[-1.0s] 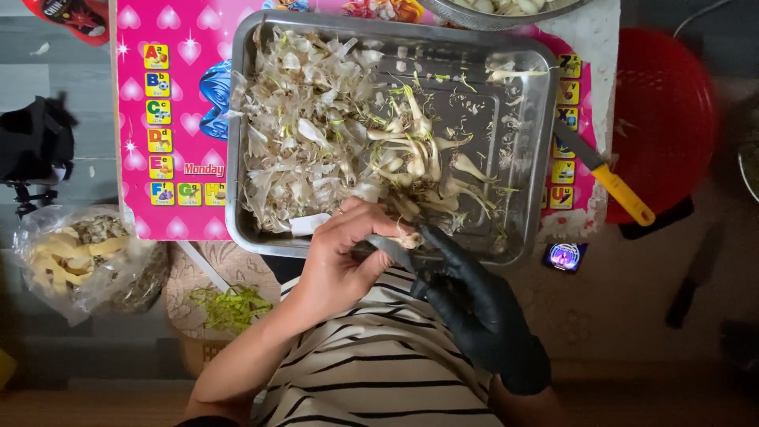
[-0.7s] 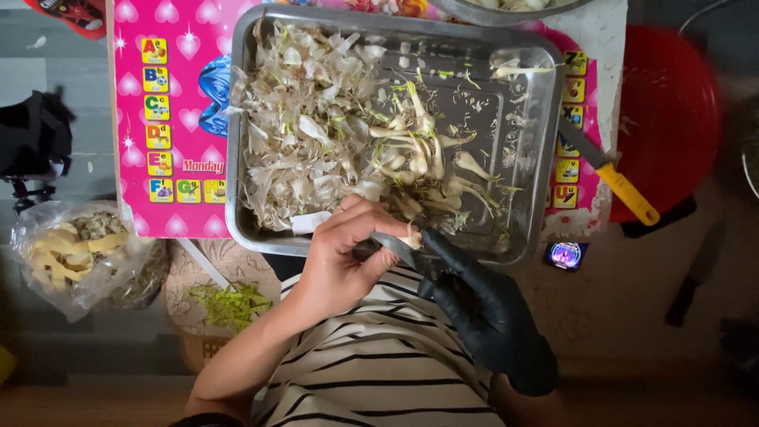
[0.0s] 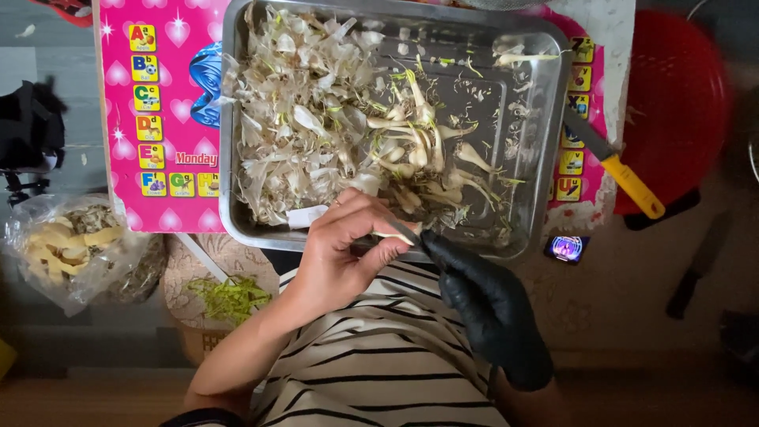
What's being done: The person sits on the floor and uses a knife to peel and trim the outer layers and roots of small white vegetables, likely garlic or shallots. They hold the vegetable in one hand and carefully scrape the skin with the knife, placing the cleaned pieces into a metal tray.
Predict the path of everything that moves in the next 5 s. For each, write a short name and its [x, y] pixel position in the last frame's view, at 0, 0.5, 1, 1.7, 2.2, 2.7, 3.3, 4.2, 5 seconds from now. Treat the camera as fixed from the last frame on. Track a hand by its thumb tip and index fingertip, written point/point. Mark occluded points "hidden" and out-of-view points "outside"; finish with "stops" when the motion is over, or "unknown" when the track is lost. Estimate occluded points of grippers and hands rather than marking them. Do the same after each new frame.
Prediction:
small knife with yellow handle: [427, 250] [428, 265] [421, 253] [405, 242] [429, 258] [423, 265] [408, 253] [409, 244] [465, 245]
small white bulb with green stem: [402, 236] [401, 234] [390, 237] [386, 242] [403, 249] [397, 238] [397, 236] [404, 250] [390, 247]
left hand: [411, 247]/[410, 234] [405, 247]/[406, 230] [401, 249]/[395, 240] [401, 255]/[394, 243] [407, 263]/[407, 246] [402, 255]/[401, 238] [404, 253]/[408, 238] [409, 264]/[407, 253] [407, 272]/[407, 248]
right hand: [448, 284]/[432, 241] [439, 297]/[433, 233] [435, 294]/[426, 238] [429, 279]/[423, 247] [441, 271]/[442, 235] [436, 298]/[434, 232] [429, 292]/[420, 250] [429, 283]/[423, 243] [419, 251]/[436, 200]

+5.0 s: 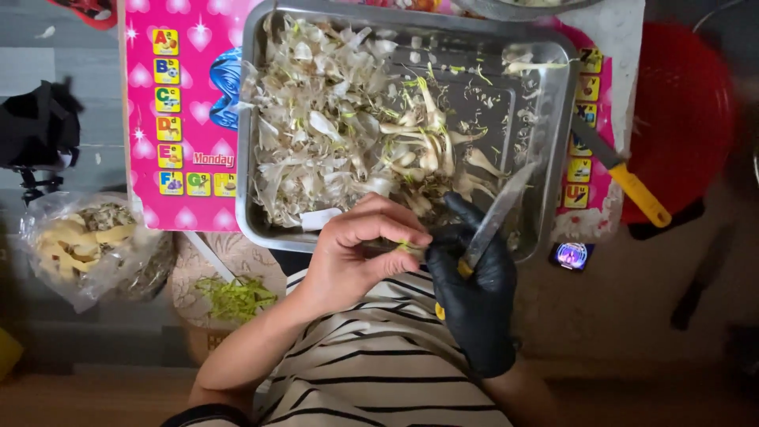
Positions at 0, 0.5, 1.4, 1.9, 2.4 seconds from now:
small knife with yellow handle: [477, 247] [427, 259] [424, 253] [412, 237] hidden
small white bulb with green stem: [404, 247] [415, 238] [416, 244] [412, 238] [418, 232]
left hand: [421, 271]/[421, 248] [418, 257]/[425, 237] [427, 261]/[430, 247] [421, 254]/[428, 239] [416, 239]/[426, 220]
right hand: [432, 252]/[449, 202] [455, 286]/[439, 227] [454, 278]/[441, 236] [441, 269]/[434, 237] [503, 231]/[518, 165]

